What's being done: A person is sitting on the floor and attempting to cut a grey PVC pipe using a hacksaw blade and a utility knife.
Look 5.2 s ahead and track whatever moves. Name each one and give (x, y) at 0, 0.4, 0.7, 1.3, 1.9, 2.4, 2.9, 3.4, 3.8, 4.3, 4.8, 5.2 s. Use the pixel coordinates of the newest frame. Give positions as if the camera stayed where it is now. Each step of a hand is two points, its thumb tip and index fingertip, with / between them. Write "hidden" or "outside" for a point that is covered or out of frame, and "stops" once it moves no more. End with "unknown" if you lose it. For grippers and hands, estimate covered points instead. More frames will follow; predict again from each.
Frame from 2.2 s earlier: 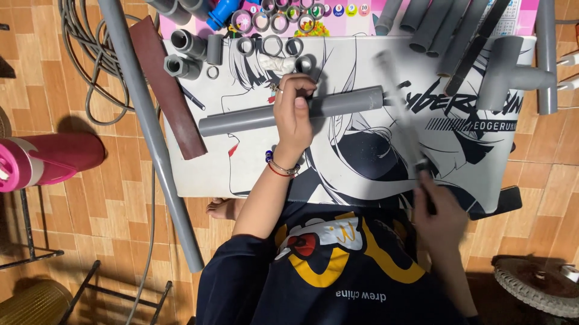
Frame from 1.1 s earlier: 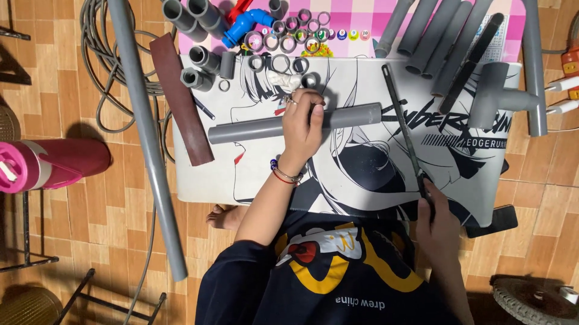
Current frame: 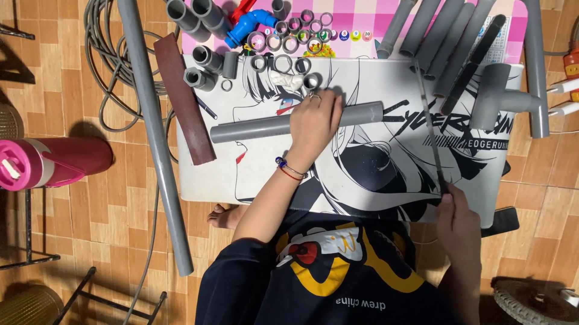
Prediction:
black-handled hacksaw: (432, 131) (432, 130) (430, 132) (387, 136) (388, 128) (388, 125) (379, 121) (379, 120) (376, 106) (381, 112) stops
right hand: (448, 199)/(446, 186) (445, 198)/(435, 191) (445, 202)/(433, 196) (414, 201)/(409, 193) (415, 192)/(403, 185) (406, 188)/(403, 185) (398, 186)/(399, 185) (397, 186)/(403, 185) (394, 170)/(401, 171) (399, 175)/(406, 175) (397, 177)/(406, 178) (394, 179)/(405, 179)

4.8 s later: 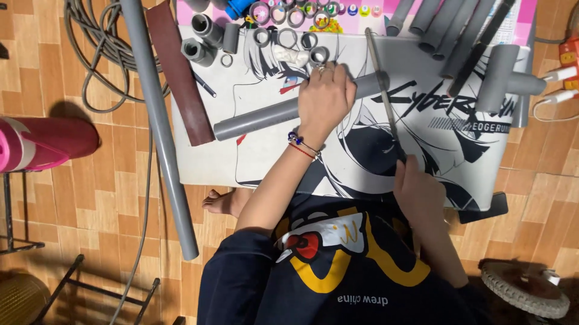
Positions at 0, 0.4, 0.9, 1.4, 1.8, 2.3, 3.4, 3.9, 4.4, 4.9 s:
black-handled hacksaw: (385, 96) (386, 97) (388, 103) (389, 93) (394, 100) (387, 93) (390, 105) (386, 100) (381, 80) (384, 100)
right hand: (401, 165)/(409, 165) (397, 166)/(408, 167) (405, 172)/(413, 169) (403, 161)/(412, 155) (408, 167)/(416, 168) (396, 152)/(408, 153) (405, 172)/(412, 165) (395, 170)/(406, 170) (394, 144)/(401, 141) (392, 170)/(399, 169)

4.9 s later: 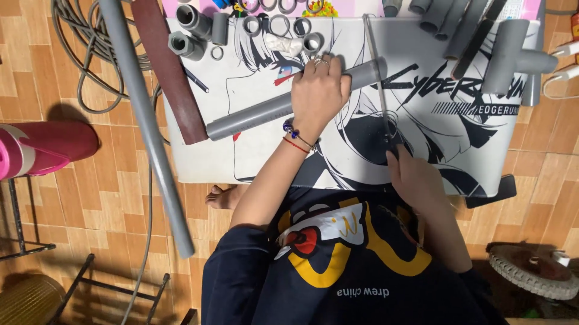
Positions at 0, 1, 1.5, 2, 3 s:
short grey PVC pipe: (297, 100) (296, 103) (294, 105) (287, 101) (285, 99)
black-handled hacksaw: (379, 85) (375, 65) (428, 63) (411, 77) (405, 69)
right hand: (391, 157)/(398, 155) (385, 138)/(389, 137) (427, 135)/(423, 159) (423, 148)/(425, 154) (410, 145)/(400, 147)

